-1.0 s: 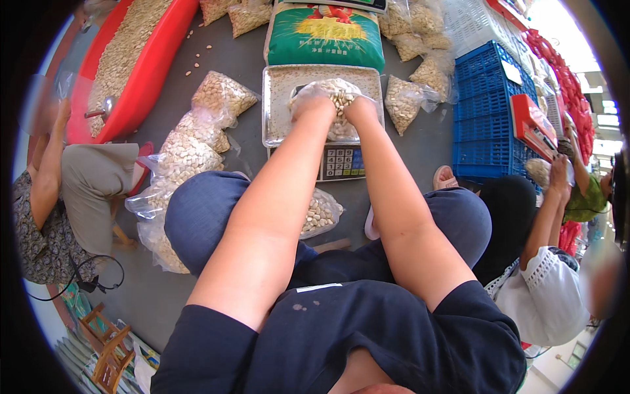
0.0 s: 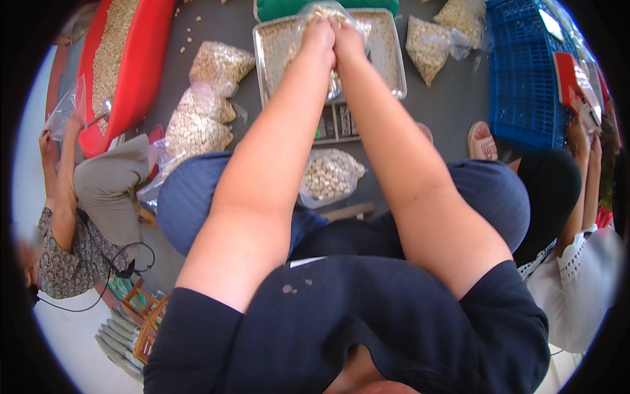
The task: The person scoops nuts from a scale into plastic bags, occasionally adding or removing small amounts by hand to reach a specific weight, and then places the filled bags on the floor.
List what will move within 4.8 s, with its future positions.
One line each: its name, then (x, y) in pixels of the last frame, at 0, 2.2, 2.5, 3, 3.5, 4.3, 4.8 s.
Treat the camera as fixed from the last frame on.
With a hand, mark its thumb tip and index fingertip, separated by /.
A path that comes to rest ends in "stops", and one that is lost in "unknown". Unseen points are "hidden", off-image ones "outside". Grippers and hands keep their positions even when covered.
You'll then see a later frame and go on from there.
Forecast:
clear plastic bag of nuts: (330, 34) (291, 80) stops
left hand: (320, 16)/(330, 19) (320, 152)/(326, 141) (192, 162)/(198, 142) (206, 128)/(199, 129) (237, 126)/(223, 124) (206, 144)/(200, 139) (225, 121)/(218, 117)
right hand: (327, 20)/(328, 21) (338, 91)/(341, 91) (325, 34)/(335, 23) (326, 20)/(337, 19) (314, 147)/(318, 141) (322, 32)/(336, 28) (323, 64)/(333, 61)

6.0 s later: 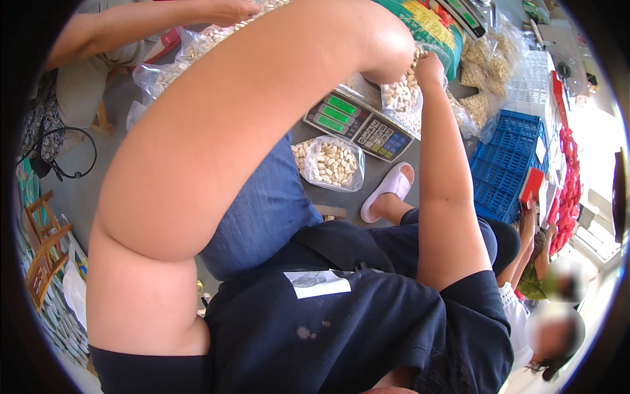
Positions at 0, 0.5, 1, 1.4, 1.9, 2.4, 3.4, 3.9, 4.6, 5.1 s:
clear plastic bag of nuts: (404, 87) (404, 87) (404, 87) (404, 87) (404, 87) (404, 87) (500, 165) (467, 154) (458, 154) (464, 157)
clear plastic bag of nuts: (212, 39) (212, 39) (212, 39) (212, 39) (212, 39) (212, 39) (212, 39) (212, 39) (276, 18) (428, 39)
left hand: (396, 70)/(374, 59) (383, 73)/(364, 60) (386, 71)/(370, 67) (394, 72)/(375, 62) (385, 71)/(379, 69) (400, 83)/(381, 66) (476, 67)/(462, 72) outside (251, 3)/(255, 5) outside/(402, 6)
right hand: (421, 58)/(426, 60) (377, 113)/(379, 113) (406, 80)/(406, 80) (403, 61)/(409, 60) (417, 84)/(424, 82) (363, 150)/(365, 136) (509, 147)/(512, 156) (470, 166)/(469, 169) (465, 140)/(463, 136) (436, 49)/(449, 39)

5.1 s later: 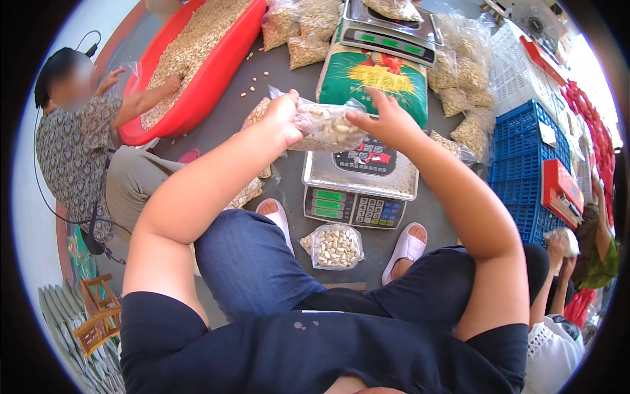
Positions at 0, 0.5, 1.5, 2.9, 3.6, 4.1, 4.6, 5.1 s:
clear plastic bag of nuts: (330, 126) (365, 145) (360, 158) (361, 143) (359, 155) stops
left hand: (300, 90)/(317, 99) (342, 140)/(334, 144) (338, 158)/(337, 151) (356, 131)/(360, 133) (366, 126)/(374, 127) (340, 183)/(349, 184) (332, 228)/(341, 231) (340, 239)/(346, 236)
right hand: (359, 121)/(375, 98) (396, 137)/(400, 134) (379, 159)/(378, 152) (367, 133)/(373, 134) (377, 129)/(374, 128) (346, 187)/(347, 186) (347, 234)/(351, 229) (363, 239)/(362, 232)

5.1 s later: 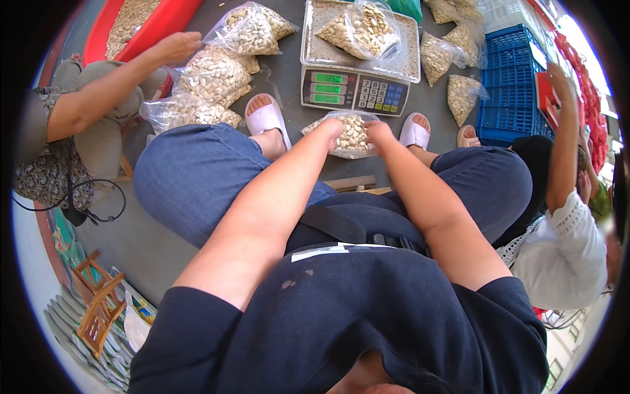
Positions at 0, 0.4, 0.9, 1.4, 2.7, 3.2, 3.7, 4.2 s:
clear plastic bag of nuts: (362, 32) (374, 38) (355, 39) (356, 30) (369, 17) (459, 91) (452, 94) (441, 99)
clear plastic bag of nuts: (251, 32) (251, 32) (251, 32) (251, 32) (251, 32) (251, 32) (251, 29) outside
left hand: (342, 127)/(347, 124) (350, 16)/(352, 6) (296, 16)/(291, 21) (301, 15)/(294, 24) (381, 39)/(367, 37) (236, 31)/outside (223, 23)/(223, 25) outside
right hand: (366, 127)/(362, 121) (379, 23)/(376, 20) (359, 30)/(363, 28) (367, 43)/(367, 45) (404, 20)/(410, 31) (478, 82)/(483, 90) (454, 71)/(453, 74) (438, 39)/(430, 37)

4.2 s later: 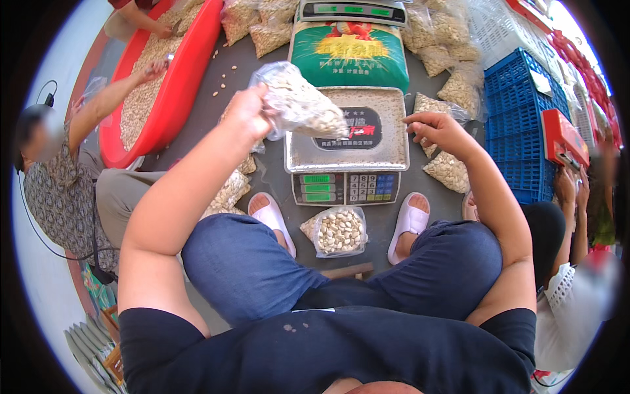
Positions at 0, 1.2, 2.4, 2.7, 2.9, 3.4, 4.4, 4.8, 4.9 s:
clear plastic bag of nuts: (300, 101) (340, 130) (353, 129) (351, 122) (353, 127) (358, 127) (349, 133) (350, 123) (350, 123)
left hand: (267, 84)/(278, 86) (332, 76)/(336, 79) (351, 122)/(358, 123) (331, 144)/(332, 143) (323, 144)/(324, 139) (344, 130)/(343, 130) (341, 98)/(351, 101) (333, 100)/(343, 101) (329, 103)/(337, 103)
right hand: (417, 127)/(409, 123) (338, 116)/(320, 124) (363, 110)/(363, 98) (380, 99)/(380, 97) (388, 109)/(387, 106) (366, 128)/(371, 130) (346, 100)/(342, 98) (339, 104)/(338, 102) (336, 107)/(335, 105)

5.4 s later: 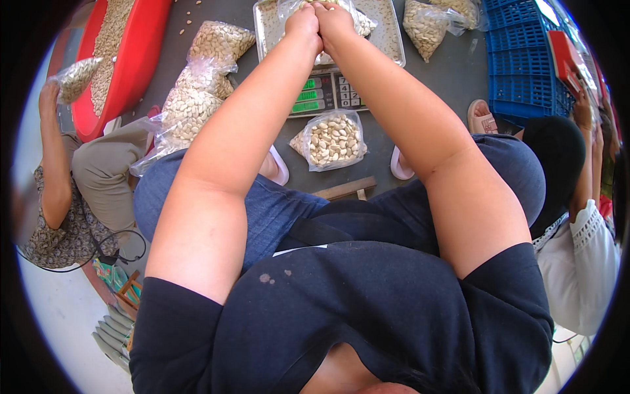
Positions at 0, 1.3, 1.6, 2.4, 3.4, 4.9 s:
clear plastic bag of nuts: (335, 28) (335, 28) (335, 28) (405, 17) (447, 72) (447, 72)
left hand: (304, 4)/(313, 6) (324, 118)/(337, 121) (314, 59)/(312, 63) outside (323, 124)/(300, 118) (87, 195)/(97, 186)
right hand: (315, 5)/(311, 5) (328, 125)/(329, 123) (343, 83)/(347, 79) (468, 11)/(480, 21) (377, 124)/(352, 121) (450, 29)/(459, 28)

